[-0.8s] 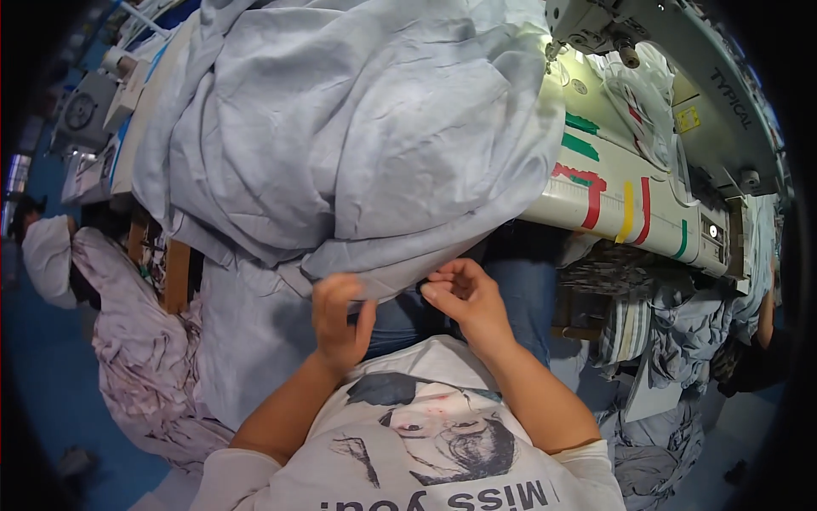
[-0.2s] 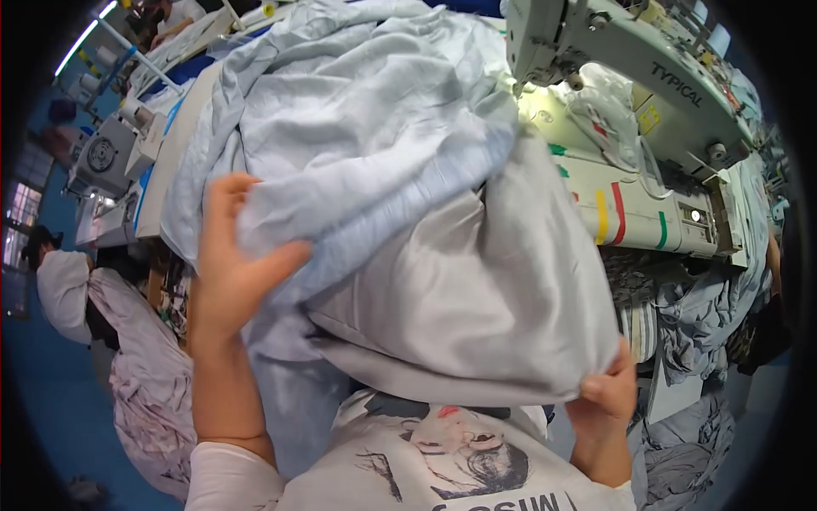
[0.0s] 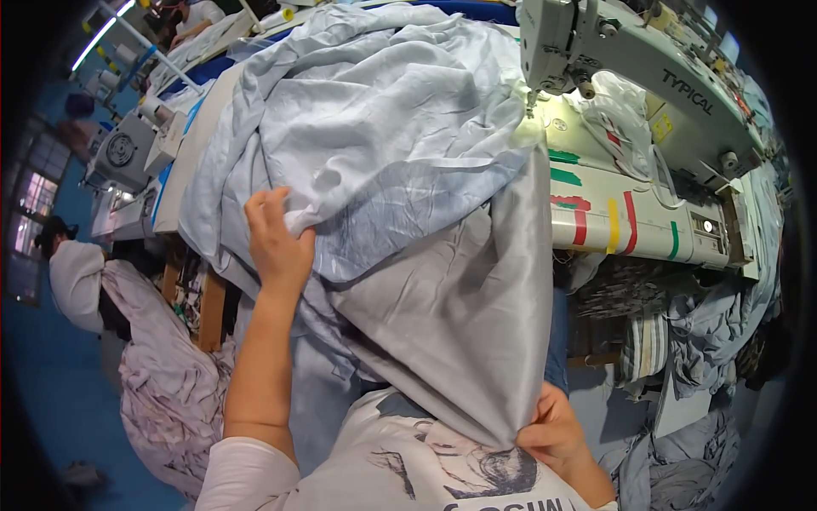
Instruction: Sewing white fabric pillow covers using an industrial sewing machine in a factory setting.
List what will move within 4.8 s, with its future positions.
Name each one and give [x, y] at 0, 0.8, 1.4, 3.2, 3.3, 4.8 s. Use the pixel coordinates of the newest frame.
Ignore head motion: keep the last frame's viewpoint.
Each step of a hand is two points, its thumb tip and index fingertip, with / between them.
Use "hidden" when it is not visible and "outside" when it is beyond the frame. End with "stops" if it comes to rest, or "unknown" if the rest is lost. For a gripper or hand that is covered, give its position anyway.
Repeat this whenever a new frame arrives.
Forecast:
large pale blue-white fabric cover with grey underside: [377, 211] [433, 268] [433, 295] [449, 130] [449, 128] [395, 169]
left hand: [301, 219]/[285, 191] outside outside [454, 76]/[442, 65] [454, 73]/[443, 63] [387, 281]/[372, 258]
right hand: [521, 436]/[510, 388] outside/[463, 492] [548, 463]/[552, 450] [533, 317]/[519, 301] [535, 313]/[520, 295] [480, 311]/[496, 288]

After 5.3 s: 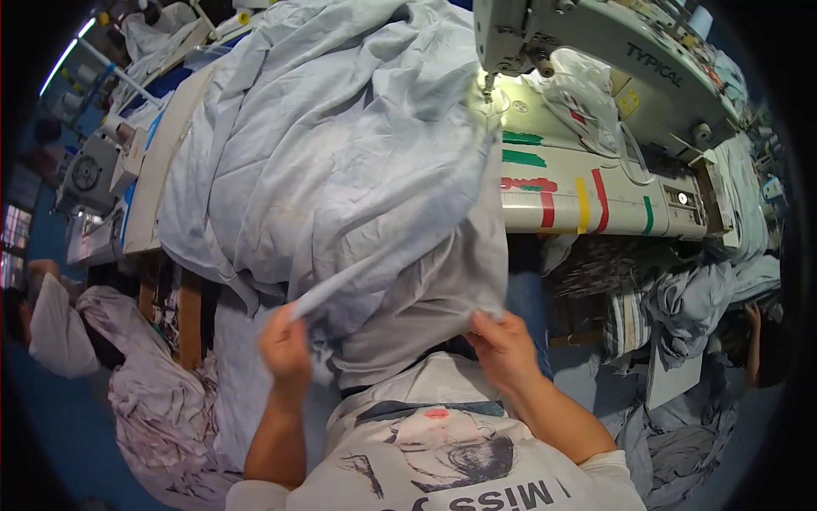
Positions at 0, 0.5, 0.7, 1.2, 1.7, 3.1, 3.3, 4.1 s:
large pale blue-white fabric cover with grey underside: [338, 192] [401, 254] [391, 266] [372, 193] [389, 152] [374, 125] [389, 136] [389, 127]
left hand: [290, 317]/[295, 308] [490, 495]/[523, 473] [478, 504]/[473, 499] [376, 144]/[343, 125] [377, 101]/[366, 103] [356, 44]/[346, 39] [317, 134]/[302, 88] [279, 61]/[268, 42]
right hand: [480, 315]/[467, 311] outside outside [482, 417]/[481, 398] [496, 383]/[487, 364] [508, 228]/[484, 207] [520, 306]/[507, 276] [474, 262]/[459, 267]

